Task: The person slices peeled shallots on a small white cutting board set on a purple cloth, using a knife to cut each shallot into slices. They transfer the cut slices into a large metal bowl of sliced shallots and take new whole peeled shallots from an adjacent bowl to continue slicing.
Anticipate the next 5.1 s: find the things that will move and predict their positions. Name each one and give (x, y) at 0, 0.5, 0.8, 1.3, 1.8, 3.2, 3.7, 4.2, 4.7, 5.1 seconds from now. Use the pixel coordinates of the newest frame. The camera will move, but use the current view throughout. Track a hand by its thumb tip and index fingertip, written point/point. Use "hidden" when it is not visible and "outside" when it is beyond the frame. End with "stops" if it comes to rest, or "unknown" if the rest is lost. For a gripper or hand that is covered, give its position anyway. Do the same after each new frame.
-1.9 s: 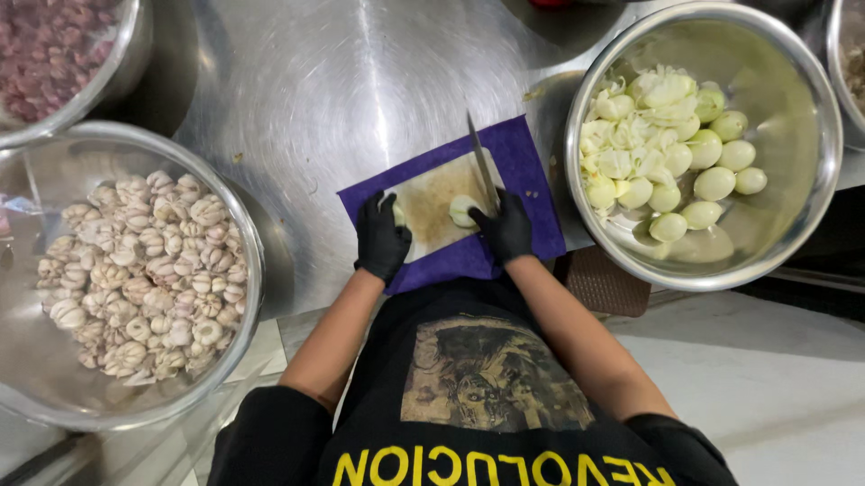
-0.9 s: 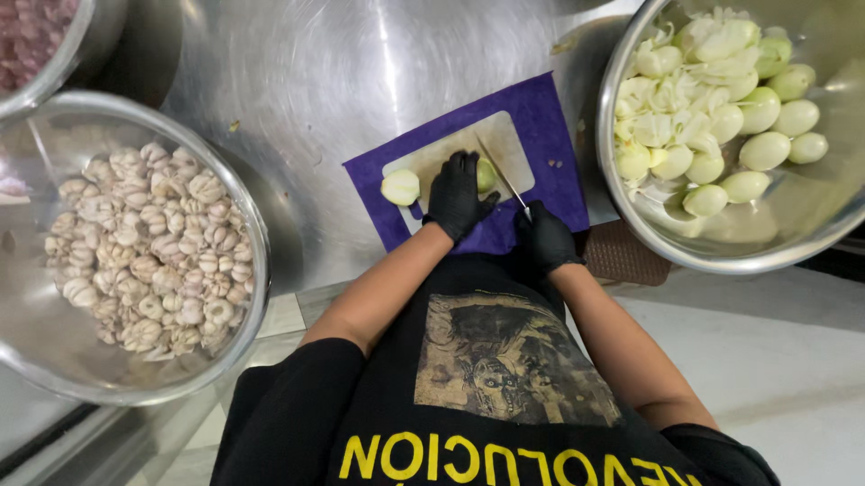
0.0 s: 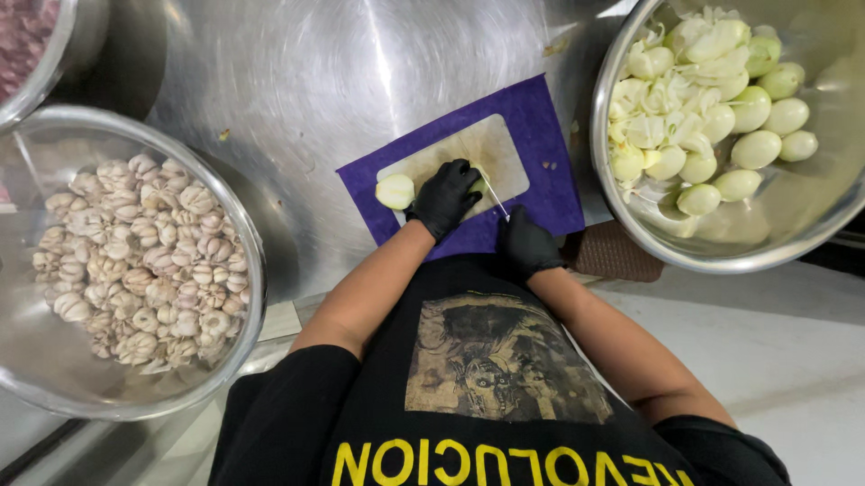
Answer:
left hand: (479, 197)/(479, 175) (480, 194)/(478, 174) (480, 195)/(478, 174) (480, 194)/(476, 178) (481, 194)/(475, 180) (475, 194)/(469, 185) (472, 196)/(469, 184) (471, 198)/(468, 192) stops
right hand: (500, 217)/(512, 211) (503, 217)/(516, 214) (504, 217)/(517, 215) (497, 220)/(513, 214) (502, 217)/(515, 215) (496, 220)/(511, 217) (491, 221)/(506, 218) (492, 222)/(506, 215) (491, 226)/(506, 219) (494, 233)/(510, 227)

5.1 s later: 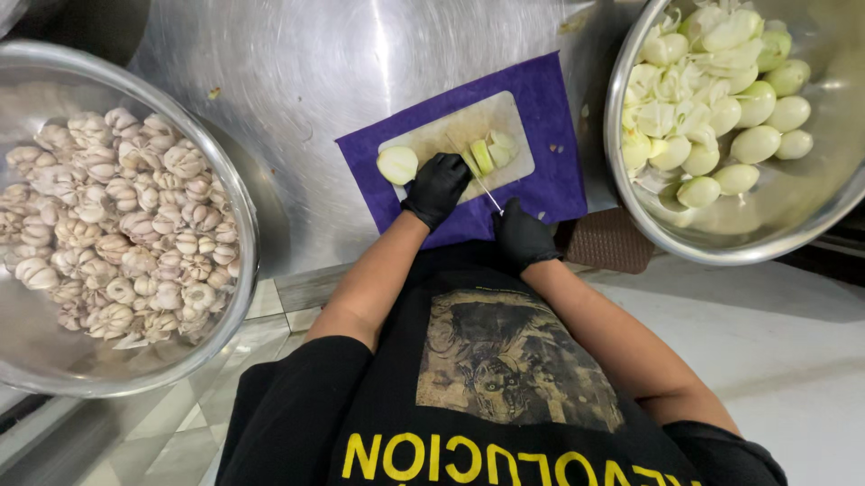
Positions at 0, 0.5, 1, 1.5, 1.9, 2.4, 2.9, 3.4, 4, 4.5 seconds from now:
red-handled kitchen knife: (487, 190) (484, 185) (479, 177) (519, 192) (484, 184) (481, 165) (481, 178) (484, 178) (479, 178) (477, 182)
greenish peeled shallot half: (481, 157) (482, 156) (481, 155) (486, 153) (497, 142) stops
pale peeled shallot half: (397, 165) (397, 165) (397, 165) (397, 165) (400, 161) (447, 164) (463, 171) (463, 170) stops
left hand: (470, 175)/(468, 172) (471, 174)/(467, 171) (471, 170)/(468, 165) (461, 177)/(456, 174) (409, 162)/(399, 142) (456, 178)/(443, 146) (463, 185)/(466, 163) stops
right hand: (493, 215)/(509, 210) (491, 210)/(507, 202) (481, 198)/(496, 193) (532, 229)/(547, 219) (505, 194)/(514, 197) (495, 197)/(507, 190) (490, 201)/(500, 197) stops

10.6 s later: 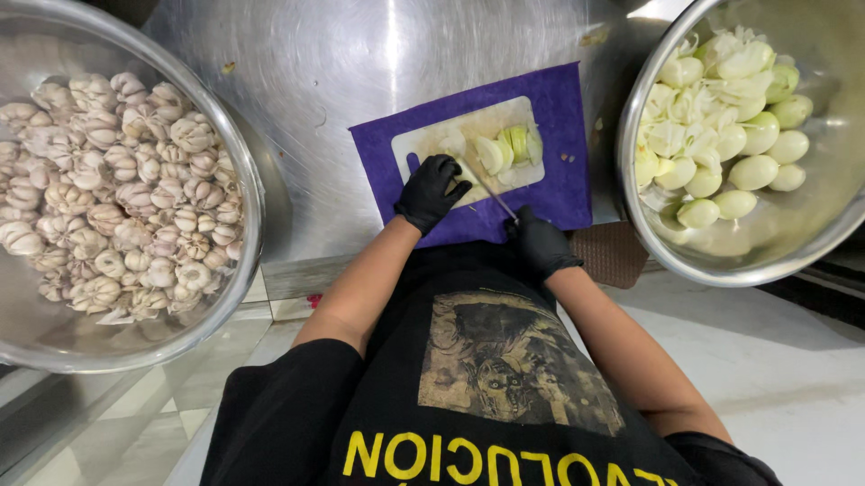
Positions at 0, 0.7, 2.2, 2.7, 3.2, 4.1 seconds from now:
red-handled kitchen knife: (496, 198) (477, 172) (480, 166) (486, 181) (507, 169) (470, 165)
left hand: (472, 184)/(460, 170) (470, 180)/(457, 170) (468, 173)/(466, 154) (460, 169)/(462, 151) (464, 177)/(457, 160) (467, 172)/(460, 161)
right hand: (508, 226)/(519, 218) (485, 207)/(494, 200) (484, 199)/(489, 199) (480, 220)/(499, 207) (518, 214)/(529, 201) (475, 196)/(488, 188)

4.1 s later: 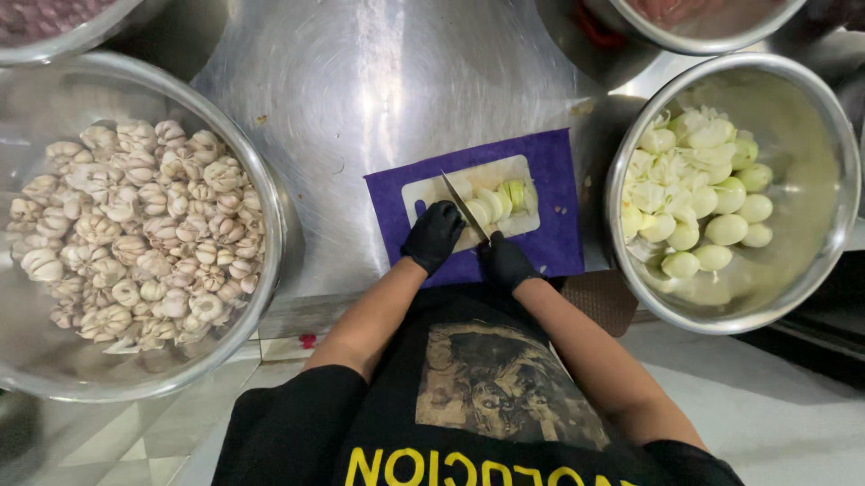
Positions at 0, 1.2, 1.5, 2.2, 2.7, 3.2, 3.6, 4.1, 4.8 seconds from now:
red-handled kitchen knife: (469, 216) (472, 228) (492, 249) (485, 241) (518, 247) (609, 246) (650, 245) (649, 238) (663, 278)
small white cutting board: (472, 204) (472, 204) (472, 204) (472, 204) (472, 204) (470, 207) (466, 204) (468, 204) (659, 145)
greenish peeled shallot half: (515, 196) (515, 196) (515, 196) (515, 196) (515, 196) (515, 196) (515, 196) (518, 195) (738, 151)
pale peeled shallot half: (481, 208) (476, 211) (476, 210) (476, 211) (479, 209) (479, 204) (479, 204) (480, 202) (678, 156)
left hand: (467, 222)/(461, 212) (463, 221)/(459, 212) (463, 222)/(457, 212) (463, 222)/(458, 217) (462, 220)/(456, 211) (426, 232)/(404, 218) (424, 221)/(399, 210) (422, 207)/(426, 190) (578, 163)/(590, 134)
right hand: (473, 244)/(485, 237) (472, 244)/(486, 241) (489, 277)/(502, 271) (481, 257)/(492, 253) (480, 261)/(489, 256) (538, 256)/(543, 257) (539, 229)/(545, 233) (545, 225)/(547, 235) (508, 244)/(518, 240)

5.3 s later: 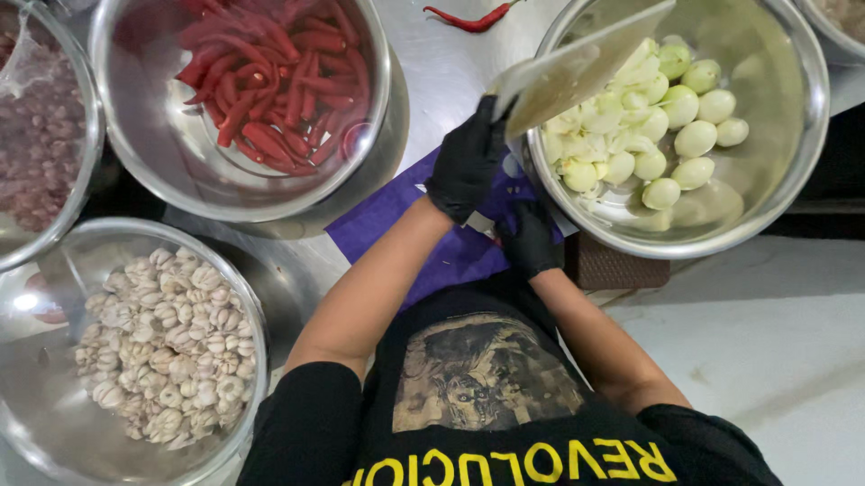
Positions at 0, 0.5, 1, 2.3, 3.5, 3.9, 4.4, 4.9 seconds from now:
red-handled kitchen knife: (482, 227) (482, 227) (482, 227) (467, 209) (486, 190) (489, 190) (500, 191) (497, 184)
small white cutting board: (581, 65) (417, 232) (393, 263) (390, 254) stops
small shallot scrap: hidden hidden (461, 221) (461, 221) (464, 205) (462, 204) hidden hidden
left hand: (500, 127)/(499, 97) (365, 264)/(365, 251) (362, 294)/(357, 284) (468, 220)/(473, 209) (465, 213)/(467, 206) (460, 220)/(456, 210) (491, 175)/(487, 171) (471, 200)/(473, 201)
right hand: (494, 220)/(507, 193) (502, 145)/(505, 141) (567, 145)/(580, 120) (496, 229)/(499, 206) (508, 210)/(510, 201) stops

